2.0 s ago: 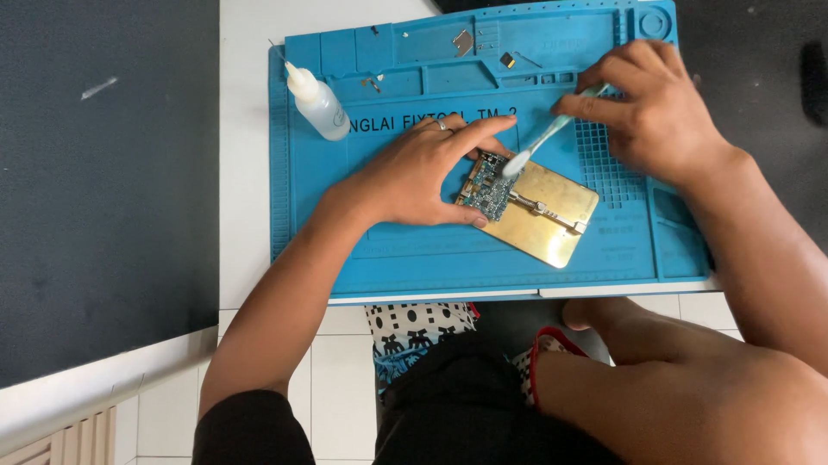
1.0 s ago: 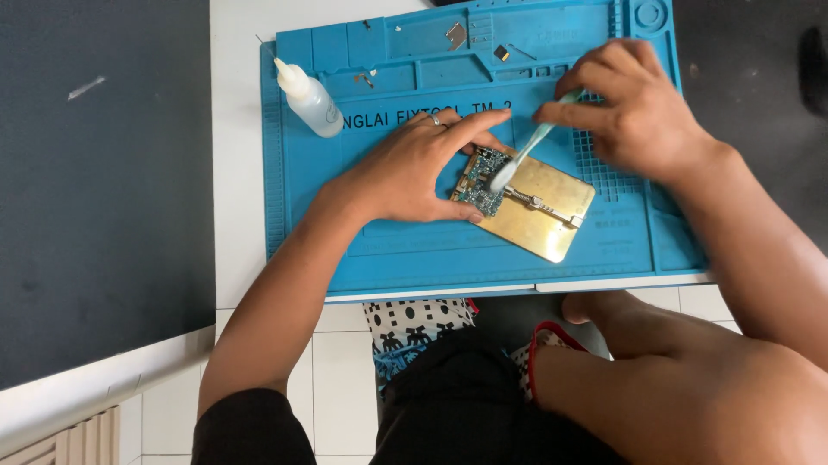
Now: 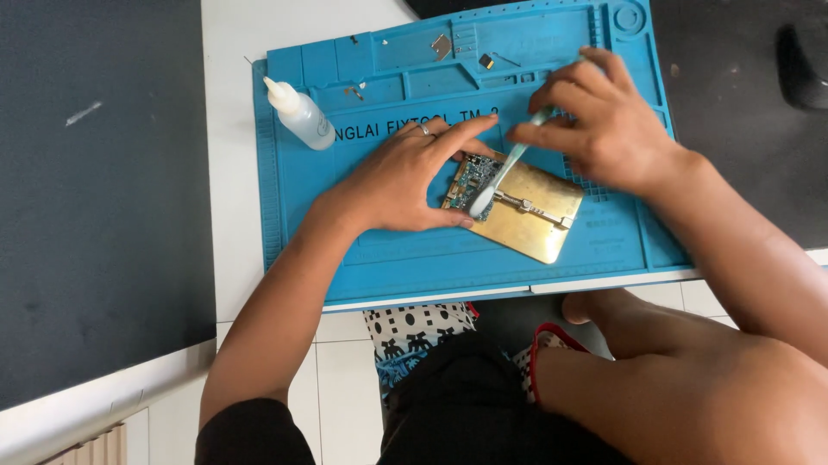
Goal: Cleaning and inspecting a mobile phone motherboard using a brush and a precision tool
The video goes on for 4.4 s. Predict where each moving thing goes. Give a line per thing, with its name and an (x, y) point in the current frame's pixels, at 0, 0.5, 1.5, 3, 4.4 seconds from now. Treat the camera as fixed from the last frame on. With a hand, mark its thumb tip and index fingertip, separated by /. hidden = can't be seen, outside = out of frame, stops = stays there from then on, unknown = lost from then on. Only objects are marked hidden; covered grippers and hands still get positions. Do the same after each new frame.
light green toothbrush with white head: (516, 152) (518, 138) (499, 161) (524, 125) (509, 153)
right hand: (566, 120)/(513, 127) (571, 107)/(518, 109) (516, 140)/(496, 136) (573, 91)/(534, 96) (527, 124)/(509, 132)

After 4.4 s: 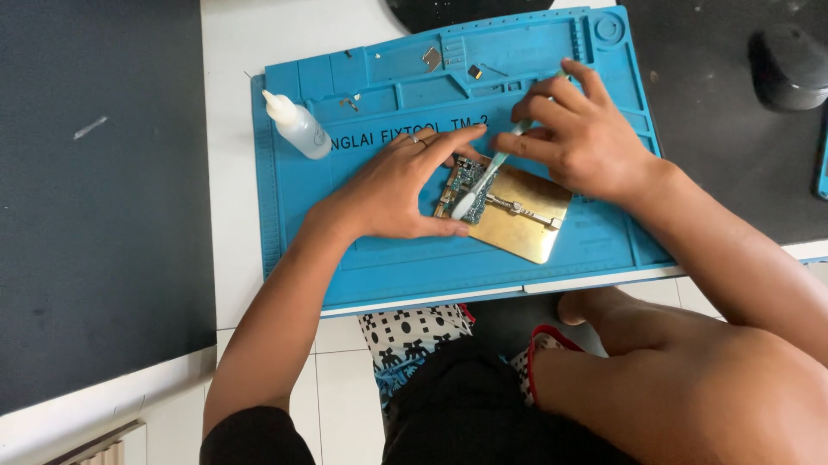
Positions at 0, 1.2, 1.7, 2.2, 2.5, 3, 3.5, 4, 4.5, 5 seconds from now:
light green toothbrush with white head: (499, 159) (502, 147) (516, 125) (507, 136) (510, 131) (512, 123) (503, 143) (500, 160) (498, 158) (506, 146)
left hand: (467, 237)/(486, 131) (465, 241)/(485, 133) (467, 242)/(484, 132) (460, 240)/(480, 120) (453, 247)/(476, 122) (452, 248)/(473, 125) (447, 241)/(468, 122) (446, 233)/(470, 123) stops
right hand: (515, 131)/(498, 139) (546, 122)/(503, 121) (554, 98)/(520, 98) (550, 100)/(515, 110) (550, 99)/(518, 103) (551, 96)/(519, 99) (541, 106)/(508, 116) (550, 119)/(504, 132) (542, 118)/(501, 134) (558, 107)/(508, 121)

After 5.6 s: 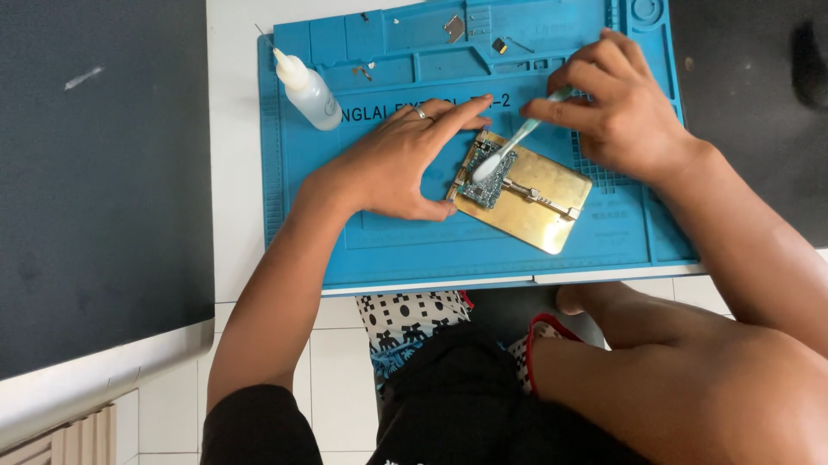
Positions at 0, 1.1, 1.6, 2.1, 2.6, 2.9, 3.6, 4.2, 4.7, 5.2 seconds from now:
light green toothbrush with white head: (524, 130) (538, 108) (539, 110) (540, 116) (537, 125) (524, 142) (538, 120) (544, 107) (541, 115) (532, 134)
right hand: (574, 93)/(528, 102) (597, 82)/(545, 82) (596, 86)/(546, 83) (596, 90)/(544, 91) (595, 93)/(539, 99) (585, 98)/(524, 115) (598, 93)/(542, 92) (594, 86)/(549, 81) (597, 92)/(545, 90) (587, 102)/(533, 108)

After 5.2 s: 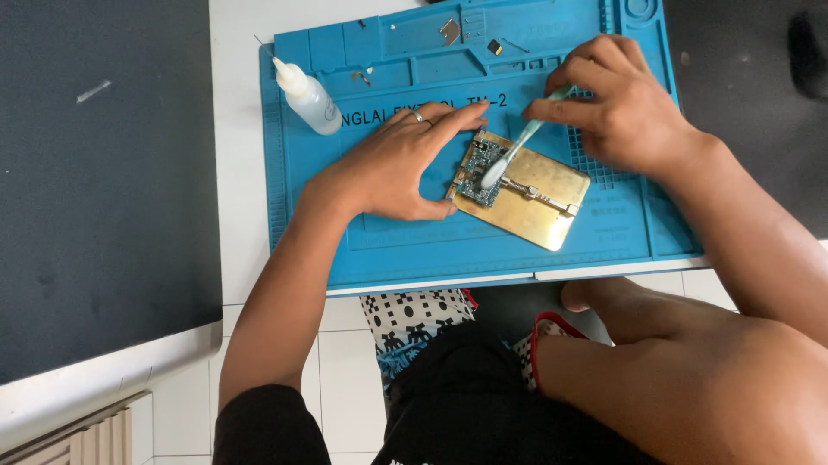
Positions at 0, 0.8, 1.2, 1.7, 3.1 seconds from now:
light green toothbrush with white head: (528, 133) (542, 105) (529, 130) stops
right hand: (582, 100)/(528, 107) (591, 81)/(545, 81) (586, 98)/(527, 105) (587, 99)/(530, 104) (570, 88)/(529, 100)

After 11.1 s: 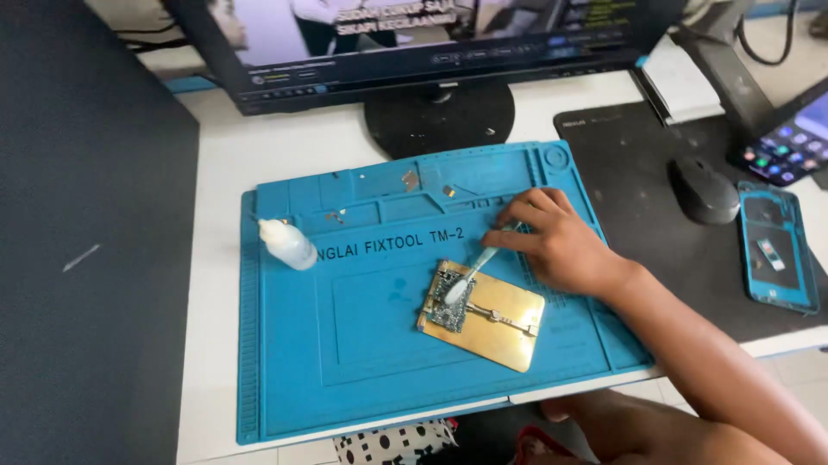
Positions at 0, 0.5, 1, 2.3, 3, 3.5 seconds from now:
light green toothbrush with white head: (484, 257) (497, 243) (494, 243) (544, 273) (498, 246) (496, 245)
right hand: (524, 232)/(484, 242) (536, 218)/(500, 228) (541, 219)/(494, 222) (554, 258)/(538, 257) (487, 247)/(498, 232) (478, 234)/(499, 230)

